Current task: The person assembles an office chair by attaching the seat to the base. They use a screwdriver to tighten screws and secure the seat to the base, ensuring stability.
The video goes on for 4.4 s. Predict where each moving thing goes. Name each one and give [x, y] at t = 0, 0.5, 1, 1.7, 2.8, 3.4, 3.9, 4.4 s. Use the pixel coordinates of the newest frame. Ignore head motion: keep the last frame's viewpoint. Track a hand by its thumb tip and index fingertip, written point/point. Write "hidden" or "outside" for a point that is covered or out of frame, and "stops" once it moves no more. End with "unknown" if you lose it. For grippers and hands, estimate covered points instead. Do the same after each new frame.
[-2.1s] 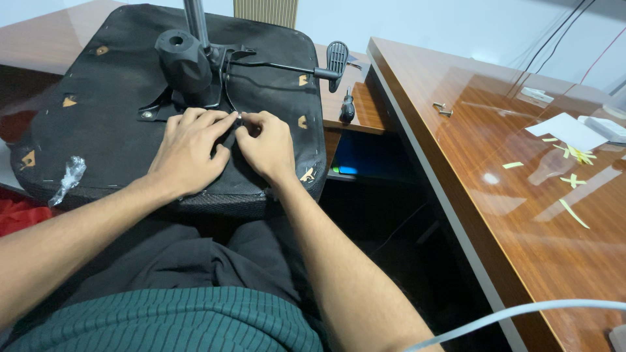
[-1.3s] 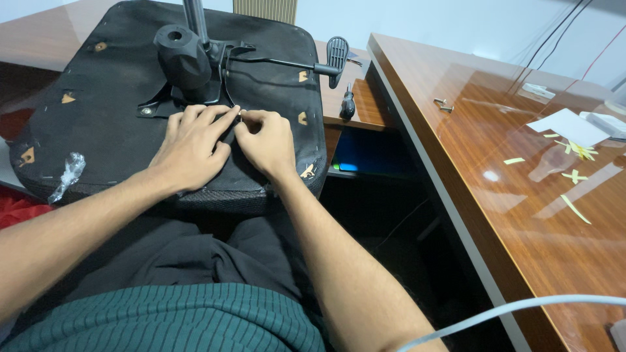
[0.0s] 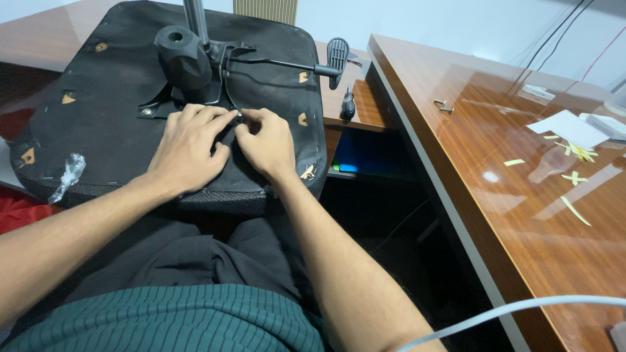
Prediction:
left hand: [222, 147]/[233, 112] [222, 147]/[232, 112] [222, 146]/[227, 103] [222, 145]/[227, 101] [224, 148]/[234, 112] [224, 148]/[233, 113] [223, 144]/[227, 102] [226, 146]/[235, 110]

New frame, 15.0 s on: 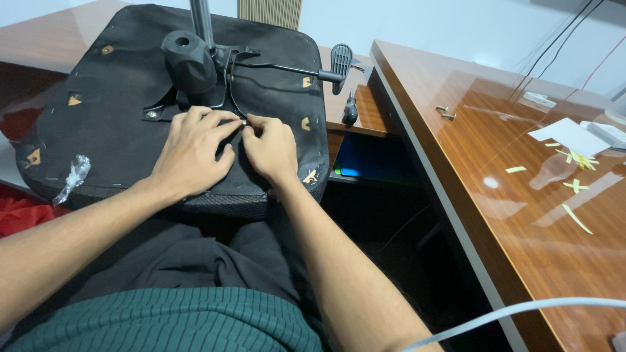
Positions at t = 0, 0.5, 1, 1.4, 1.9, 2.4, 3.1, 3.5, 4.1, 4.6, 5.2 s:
right hand: [249, 124]/[249, 113] [247, 126]/[247, 124] [247, 125]/[246, 116] [251, 120]/[252, 106] [247, 129]/[245, 122] [249, 129]/[245, 119] [248, 128]/[245, 118] [248, 128]/[244, 122] [249, 128]/[244, 118] [252, 123]/[252, 112] [246, 131]/[243, 124]

